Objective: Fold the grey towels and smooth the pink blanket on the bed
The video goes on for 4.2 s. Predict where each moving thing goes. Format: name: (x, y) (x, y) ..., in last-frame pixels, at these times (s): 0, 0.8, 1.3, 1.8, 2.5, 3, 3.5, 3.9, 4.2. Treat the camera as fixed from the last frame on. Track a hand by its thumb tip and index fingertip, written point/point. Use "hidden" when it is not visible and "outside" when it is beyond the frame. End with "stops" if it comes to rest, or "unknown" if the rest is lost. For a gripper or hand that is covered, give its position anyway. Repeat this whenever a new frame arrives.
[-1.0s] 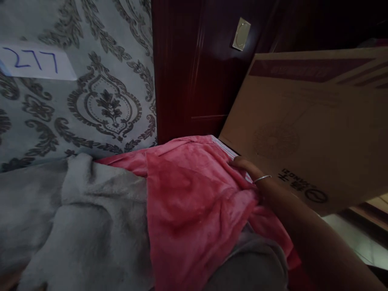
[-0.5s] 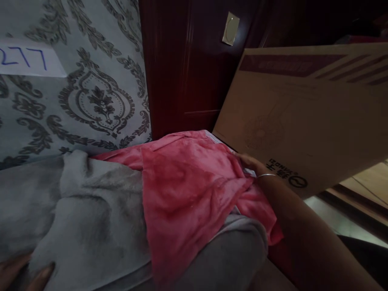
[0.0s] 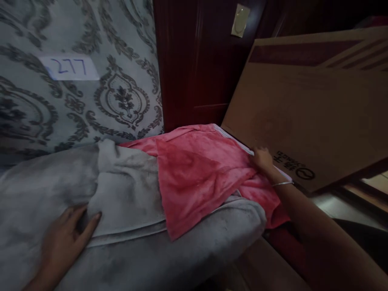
pink fleece blanket: (203, 170) (201, 153) (193, 157) (192, 156) (240, 165) stops
grey plush towel: (124, 210) (124, 210) (124, 210) (124, 210) (131, 232) (136, 201) (140, 210) (143, 217) (132, 223)
right hand: (245, 156)/(244, 153) (216, 119)/(214, 122) (210, 127)/(211, 125) (190, 140)/(188, 137) (131, 198)/(129, 163) (188, 117)/(186, 117) unknown

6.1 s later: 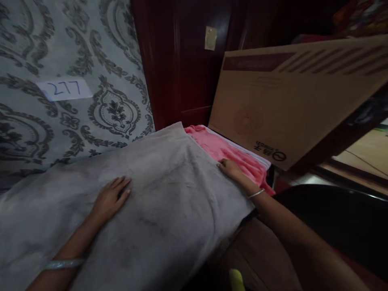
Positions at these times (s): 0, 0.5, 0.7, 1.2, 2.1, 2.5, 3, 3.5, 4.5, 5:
pink fleece blanket: (227, 154) (223, 148) (227, 150) (224, 149) hidden hidden hidden hidden outside outside
grey plush towel: (142, 206) (155, 202) (127, 250) (127, 250) (127, 250) (127, 250) (127, 250) (127, 250) (77, 228) (112, 222)
left hand: (129, 190)/(131, 180) (147, 203)/(148, 187) (148, 202)/(148, 187) (148, 202)/(148, 187) (152, 205)/(153, 189) (99, 233)/(96, 215) outside unknown
right hand: (218, 165)/(218, 164) (248, 164)/(247, 158) (257, 164)/(261, 162) (254, 165)/(258, 161) (224, 172)/(223, 160) unknown

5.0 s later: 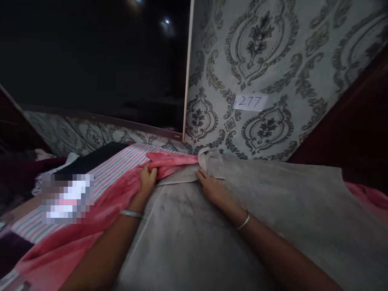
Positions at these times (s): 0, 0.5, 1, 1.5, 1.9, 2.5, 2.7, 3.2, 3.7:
pink fleece blanket: (115, 202) (116, 198) (123, 190) (166, 183) (180, 176) (178, 175) (174, 175) stops
grey plush towel: (246, 226) (250, 240) (265, 239) (262, 216) stops
left hand: (156, 168)/(157, 169) (160, 170)/(160, 169) (165, 184)/(163, 184) (168, 165)/(172, 159) (168, 144)/(167, 143) (162, 149)/(155, 148) (162, 152)/(155, 153) (155, 144)/(152, 143) (177, 159)/(175, 159)
right hand: (205, 181)/(195, 175) (220, 208)/(212, 210) (208, 201)/(205, 202) stops

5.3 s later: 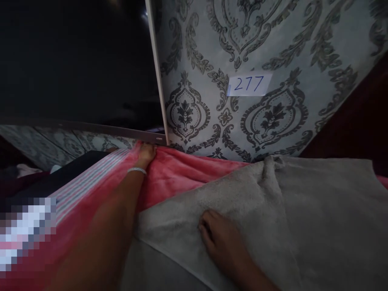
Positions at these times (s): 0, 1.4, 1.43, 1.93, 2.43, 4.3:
pink fleece blanket: (167, 178) (139, 192) (135, 195) (63, 267) outside outside
left hand: (155, 148)/(153, 144) (136, 185)/(137, 176) (130, 190)/(133, 180) outside outside outside
right hand: (202, 226)/(201, 231) (203, 226)/(202, 232) (203, 226)/(202, 232) (205, 227)/(204, 229) (209, 281)/(197, 252) outside

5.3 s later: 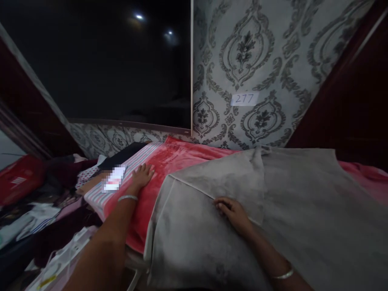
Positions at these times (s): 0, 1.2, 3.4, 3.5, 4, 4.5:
grey plush towel: (255, 214) (256, 216) (245, 205) (244, 207) (249, 208) (242, 217)
left hand: (154, 171)/(152, 165) (205, 157)/(210, 155) (196, 149)/(196, 143) (198, 152)/(199, 148) (192, 147)/(189, 146) (194, 150)/(192, 147)
right hand: (219, 205)/(213, 204) (282, 207)/(274, 202) (281, 206)/(275, 207) (282, 206)/(276, 207) (281, 207)/(277, 208) (283, 206)/(276, 204)

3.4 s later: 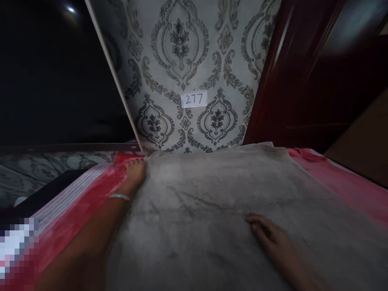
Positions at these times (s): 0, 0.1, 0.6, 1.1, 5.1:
grey plush towel: (221, 214) (221, 216) (224, 216) (222, 231) (206, 237)
right hand: (252, 224)/(247, 222) (252, 224)/(247, 222) (252, 225)/(248, 222) (253, 223)/(246, 220) outside

